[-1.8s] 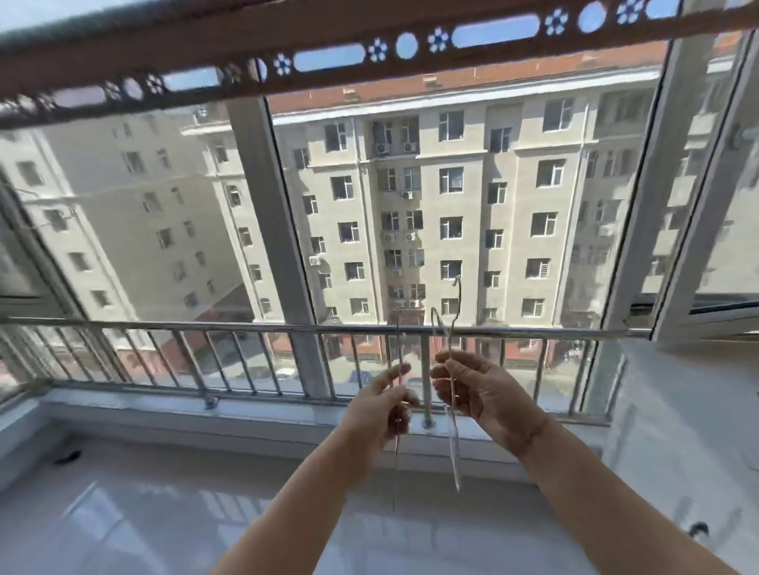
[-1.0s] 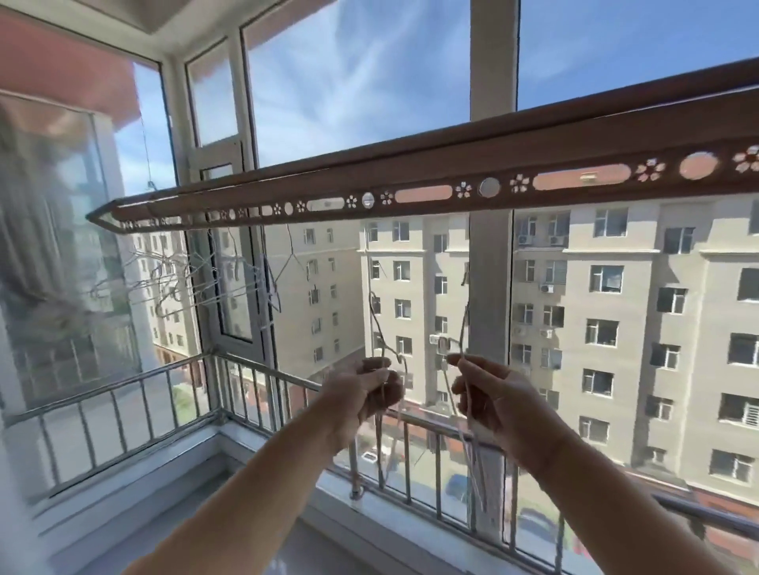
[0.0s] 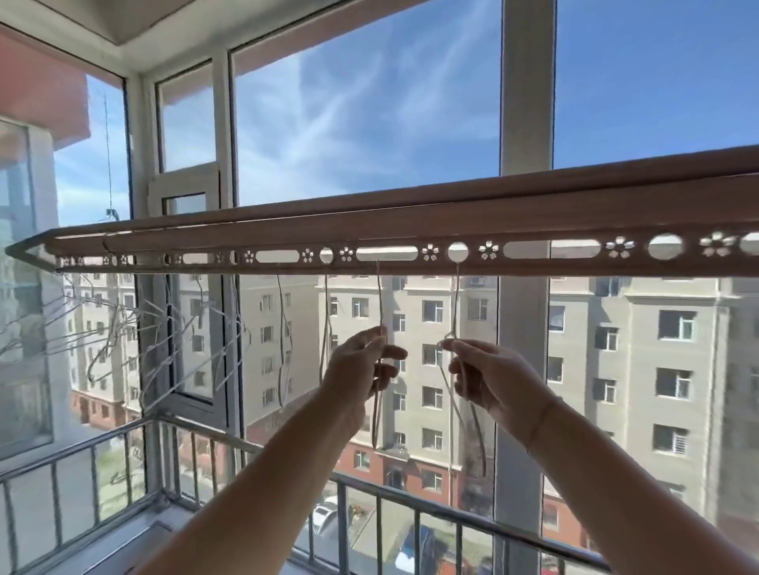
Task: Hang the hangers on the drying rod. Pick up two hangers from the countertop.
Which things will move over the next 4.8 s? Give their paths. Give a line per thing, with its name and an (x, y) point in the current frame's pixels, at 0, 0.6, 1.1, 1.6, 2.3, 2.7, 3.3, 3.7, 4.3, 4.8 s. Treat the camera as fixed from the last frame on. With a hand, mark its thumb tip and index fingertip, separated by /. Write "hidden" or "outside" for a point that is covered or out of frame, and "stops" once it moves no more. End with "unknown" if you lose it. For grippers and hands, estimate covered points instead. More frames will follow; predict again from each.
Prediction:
white wire hanger: (463, 385) (440, 372) (440, 372) hidden hidden hidden hidden hidden hidden hidden
left hand: (382, 339)/(391, 327) (348, 404)/(362, 403) outside outside unknown
right hand: (451, 345)/(437, 345) (491, 399)/(484, 394) outside/(659, 532) unknown

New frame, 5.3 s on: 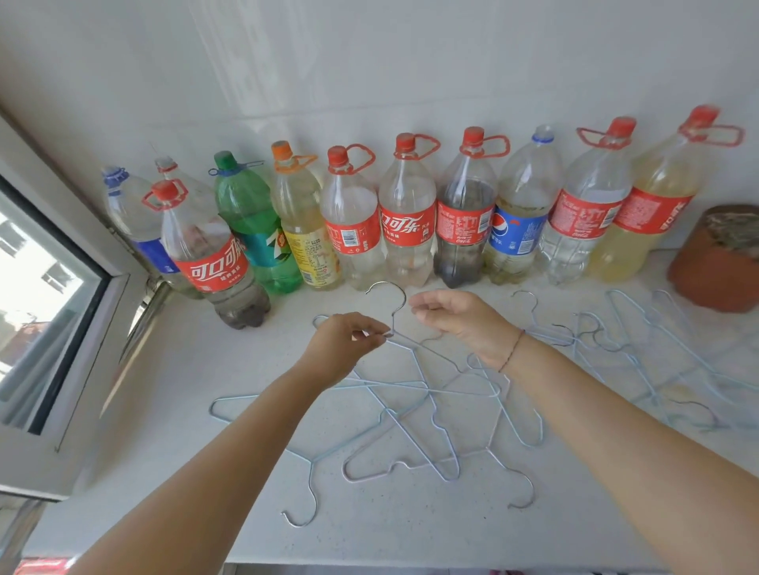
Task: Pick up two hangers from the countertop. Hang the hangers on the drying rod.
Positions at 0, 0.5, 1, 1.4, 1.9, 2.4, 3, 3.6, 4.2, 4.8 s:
pale lavender wire hanger: (415, 373) (457, 372) (457, 364) (483, 391) (470, 405) (483, 416) outside hidden hidden hidden
pale blue wire hanger: (534, 349) (534, 349) (534, 349) (534, 349) (534, 352) (561, 362) (573, 467) hidden hidden hidden
left hand: (383, 335)/(389, 331) (438, 318)/(436, 320) (476, 325)/(489, 323) (495, 350)/(507, 348) (482, 367)/(492, 363) (488, 391)/(500, 378) outside unknown
right hand: (417, 313)/(408, 301) (452, 328)/(443, 322) (544, 332)/(538, 340) (557, 326)/(550, 326) (535, 333)/(534, 335) (549, 343)/(552, 340) (509, 426)/(501, 434) unknown

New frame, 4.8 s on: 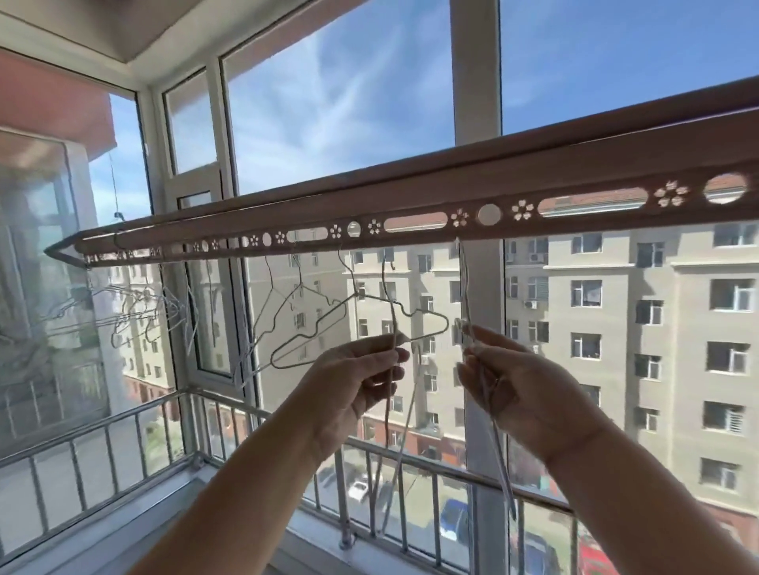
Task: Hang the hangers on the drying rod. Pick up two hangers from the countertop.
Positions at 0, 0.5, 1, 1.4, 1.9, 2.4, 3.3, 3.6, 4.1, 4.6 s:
pale lavender wire hanger: (389, 421) (380, 332) (391, 325) (391, 332) (391, 332) (391, 332) hidden hidden hidden hidden
pale blue wire hanger: (484, 397) (464, 324) (460, 323) (430, 343) (430, 343) hidden hidden hidden hidden hidden
left hand: (396, 361)/(408, 345) (413, 300)/(423, 290) (425, 302)/(435, 293) (406, 321)/(418, 317) (488, 474)/(500, 459) outside unknown
right hand: (463, 350)/(455, 324) (485, 300)/(478, 279) (494, 307)/(488, 291) (524, 330)/(521, 324) (582, 470)/(611, 454) outside unknown

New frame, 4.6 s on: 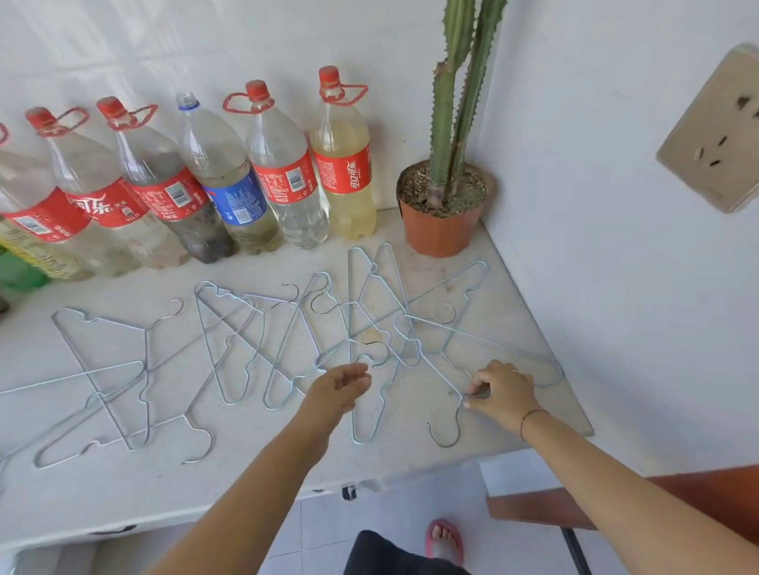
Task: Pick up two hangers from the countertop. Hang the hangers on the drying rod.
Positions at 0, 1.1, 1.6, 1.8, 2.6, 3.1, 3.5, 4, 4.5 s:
light blue wire hanger: (474, 362) (404, 327) (356, 324) (339, 324) (217, 422) outside hidden hidden hidden
light blue wire hanger: (229, 334) (229, 334) (232, 330) (234, 331) (82, 506) hidden hidden hidden hidden
left hand: (368, 381)/(368, 368) (266, 324)/(263, 319) (257, 316)/(261, 314) (240, 303)/(246, 299) (50, 477)/(41, 460) unknown
right hand: (462, 403)/(470, 396) (395, 301)/(389, 299) (351, 297)/(345, 292) (332, 297)/(325, 292) (172, 397)/(145, 390) unknown

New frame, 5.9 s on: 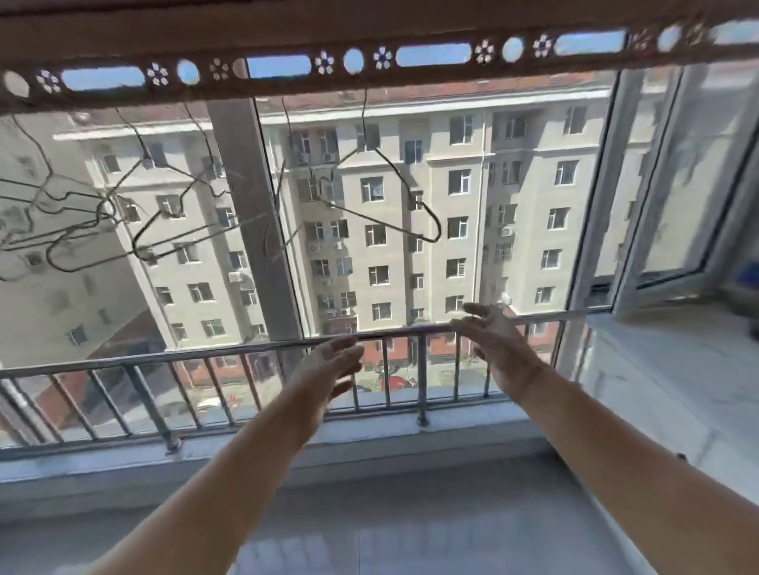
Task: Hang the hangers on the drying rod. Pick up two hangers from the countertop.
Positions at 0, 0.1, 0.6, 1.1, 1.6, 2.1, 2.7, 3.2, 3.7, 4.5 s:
left hand: (363, 350)/(363, 339) (402, 378)/(398, 360) (599, 441)/(583, 412) outside outside outside outside outside outside outside
right hand: (446, 324)/(456, 308) (473, 350)/(484, 334) (687, 440)/(704, 418) outside outside outside outside outside outside outside

